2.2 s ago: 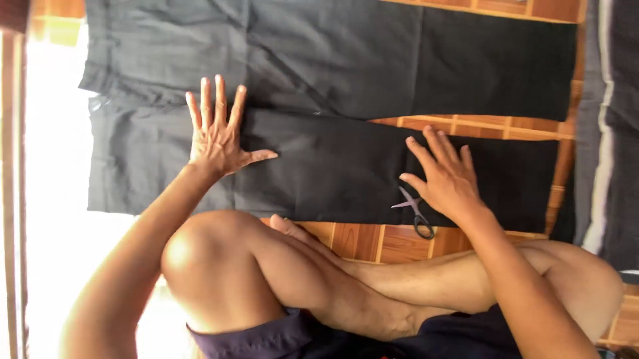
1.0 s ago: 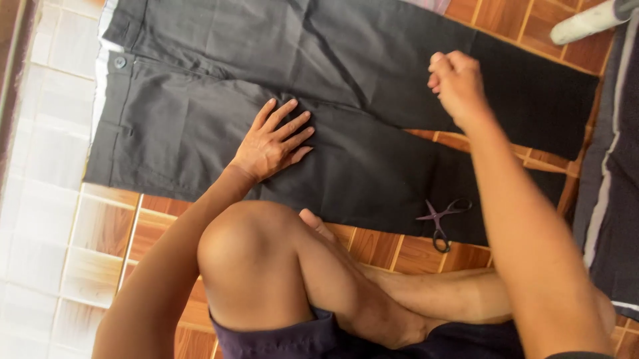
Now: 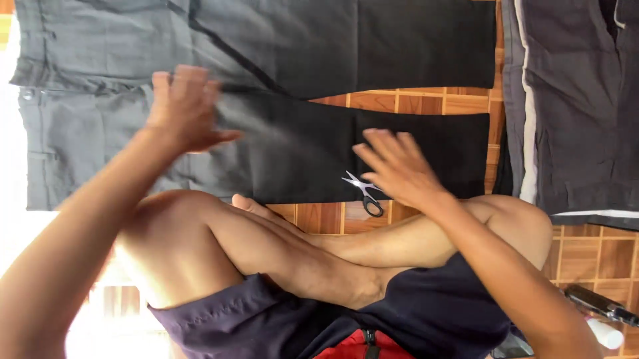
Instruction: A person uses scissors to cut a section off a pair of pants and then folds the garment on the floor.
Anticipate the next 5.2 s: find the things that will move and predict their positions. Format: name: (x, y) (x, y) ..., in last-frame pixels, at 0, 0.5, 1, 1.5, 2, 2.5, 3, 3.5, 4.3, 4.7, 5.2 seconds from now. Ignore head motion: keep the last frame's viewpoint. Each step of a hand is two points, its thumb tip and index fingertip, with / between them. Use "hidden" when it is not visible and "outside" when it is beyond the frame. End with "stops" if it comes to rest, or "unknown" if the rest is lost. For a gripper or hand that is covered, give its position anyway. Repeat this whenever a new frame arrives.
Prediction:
dark gray dress pants: (262, 100) (245, 81) (249, 70) (243, 78) (247, 85) (251, 116) (247, 147) (250, 183) (231, 167) (229, 160) (228, 158)
small scissors with black handles: (363, 186) (363, 186) (424, 155) (445, 162) (470, 158) (412, 193) (376, 203) stops
left hand: (244, 137)/(217, 87) (289, 162)/(282, 100) (286, 159)/(270, 90) (332, 192)/(335, 180) (351, 170)/(338, 154) (187, 137)/(182, 116) (223, 170)/(216, 177) (193, 178)/(207, 160) (166, 160)/(167, 144) (160, 161)/(160, 150) (165, 163)/(164, 144)
right hand: (364, 174)/(357, 144) (426, 129)/(441, 115) (408, 172)/(418, 147) (428, 147)/(461, 132) (461, 157)/(466, 146) (415, 201)/(410, 166) (270, 157)/(270, 141) (274, 158)/(248, 160) (186, 138)/(191, 138) (192, 124)/(195, 133) (198, 121)/(207, 131)

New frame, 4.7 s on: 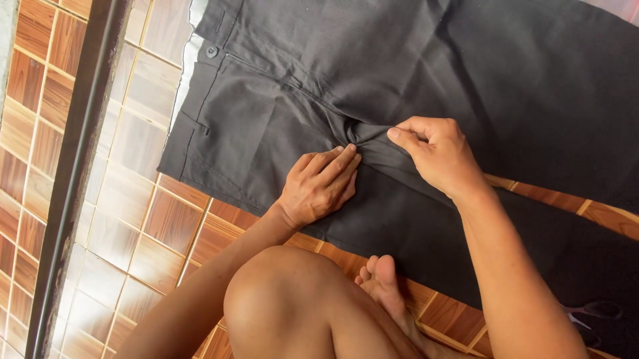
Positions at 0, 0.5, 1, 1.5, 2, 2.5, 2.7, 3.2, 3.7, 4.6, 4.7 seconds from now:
dark gray dress pants: (394, 165) (395, 163) (451, 193) (459, 180) (462, 170) (456, 166) (455, 166) (452, 167) (473, 154) (459, 137) (450, 132)
left hand: (355, 170)/(358, 155) (358, 172)/(365, 150) (372, 196)/(403, 172) (393, 192)/(436, 171) (398, 199)/(440, 177) (403, 197)/(441, 178) (400, 197)/(437, 179) (397, 197)/(428, 180) (483, 204)/(506, 169) (523, 186)/(522, 173) (522, 181)/(520, 167)
right hand: (397, 131)/(391, 139) (404, 129)/(404, 141) (499, 195)/(498, 185) (490, 188)/(490, 175) (467, 175)/(477, 162) (469, 151)/(468, 152) (469, 163)/(469, 154) (506, 177)/(486, 178) (570, 225)/(594, 219) (626, 248)/outside outside

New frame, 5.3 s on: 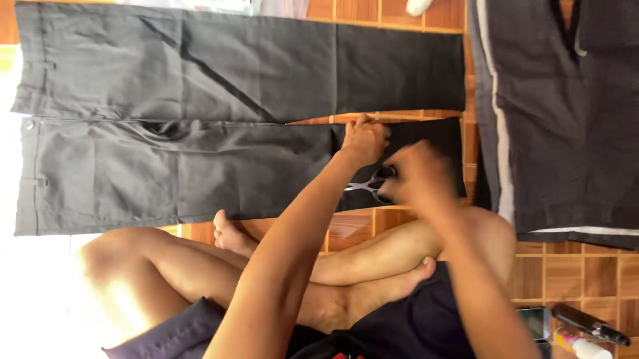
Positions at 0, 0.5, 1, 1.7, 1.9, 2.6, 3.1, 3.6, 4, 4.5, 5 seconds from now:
dark gray dress pants: (245, 126) (230, 128) (198, 152) (223, 143) (243, 139) (244, 159) (256, 156) stops
small scissors with black handles: (369, 185) (384, 192) (425, 187) (414, 210) stops
left hand: (385, 146)/(380, 129) (364, 125)/(368, 120) (351, 142)/(352, 127) (292, 203)/(286, 189) (266, 203)/(264, 206) (312, 207)/(309, 210) (328, 222)/(323, 216) (335, 206)/(330, 202) (332, 208)/(329, 201) (326, 202)/(325, 202) (318, 203)/(318, 202)
right hand: (394, 181)/(395, 159) (388, 190)/(384, 181) (410, 176)/(420, 170) (318, 291)/(321, 225) (296, 311)/(293, 268) (408, 208)/(408, 206) (399, 219)/(396, 213) (387, 204)/(389, 208) (385, 207)/(386, 205) (387, 210)/(389, 207) (394, 207)/(392, 203)

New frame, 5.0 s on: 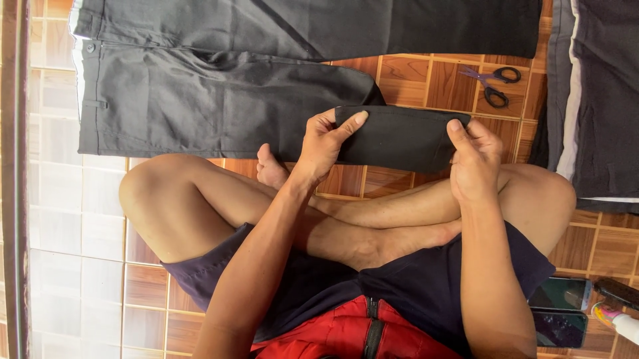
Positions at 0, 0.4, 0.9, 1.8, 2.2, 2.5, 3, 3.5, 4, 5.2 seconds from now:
dark gray dress pants: (298, 66) (296, 62) (302, 67) (300, 70) (295, 72) (291, 67) (289, 73) (296, 57) (273, 81) (278, 81)
left hand: (364, 119)/(363, 120) (368, 119)/(369, 123) (366, 126)/(361, 122) (358, 120)/(357, 127) (362, 123)/(352, 125) (341, 107)/(340, 118) (369, 143)/(365, 126) (317, 122)/(350, 139) (345, 70)/(337, 93) (312, 76)/(339, 63)
right hand: (453, 126)/(450, 122) (427, 135)/(434, 133) (441, 132)/(445, 130) (450, 131)/(445, 131) (462, 130)/(459, 132) (494, 119)/(485, 126) (458, 148)/(460, 138) (438, 174)/(432, 173) (445, 91)/(468, 74) (447, 92)/(443, 61)

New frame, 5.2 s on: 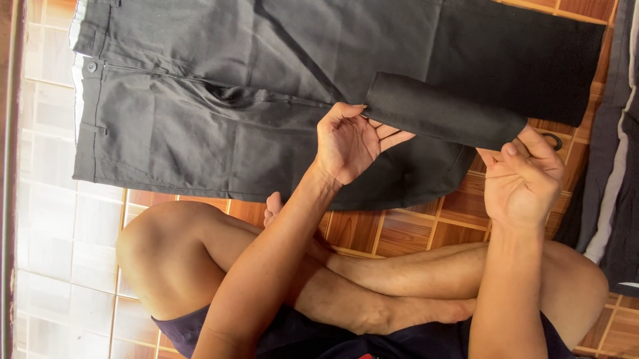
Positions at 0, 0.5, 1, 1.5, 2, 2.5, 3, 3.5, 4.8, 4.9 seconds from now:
dark gray dress pants: (315, 105) (307, 105) (306, 101) (307, 104) (319, 102) (319, 102) (315, 102) (314, 97) (326, 98) (331, 96)
left hand: (359, 110)/(398, 103) (399, 114)/(401, 111) (430, 143)/(426, 120) (422, 160)/(415, 169) (394, 147)/(387, 96) (434, 143)/(424, 129) (402, 126)/(421, 121) (411, 139)/(408, 151) (392, 116)/(406, 125) (399, 121)/(423, 126)
right hand: (508, 152)/(510, 117) (472, 139)/(511, 131) (434, 136)/(433, 134) (557, 132)/(562, 121) (500, 130)/(504, 131) (437, 150)/(459, 152) (454, 154)/(453, 134) (468, 140)/(455, 144) (518, 118)/(494, 121) (516, 121)/(495, 123)

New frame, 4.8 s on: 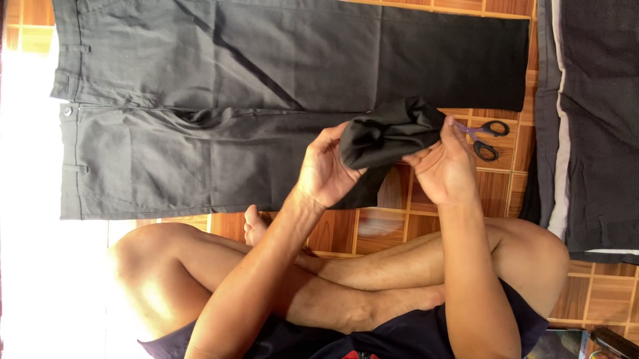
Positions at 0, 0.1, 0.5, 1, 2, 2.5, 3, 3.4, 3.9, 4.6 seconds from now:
dark gray dress pants: (280, 112) (284, 110) (285, 111) (273, 104) (223, 105) (194, 122) (194, 92) (192, 151) (226, 152) (236, 135)
left hand: (342, 124)/(355, 131) (348, 128)/(370, 131) (346, 125)/(358, 95) (366, 137)/(365, 127) (376, 177)/(369, 143) (284, 148)/(303, 109) (268, 37)/(292, 10) (345, 160)/(341, 101) (359, 181)/(359, 133) (363, 192)/(367, 163)
right hand: (454, 117)/(433, 121) (453, 120)/(434, 123) (433, 127)/(416, 131) (489, 136)/(462, 117) (408, 129)/(402, 130) (381, 70)/(366, 85) (369, 11)/(358, 16) (427, 115)/(407, 92) (393, 184)/(408, 187) (413, 183)/(412, 182)

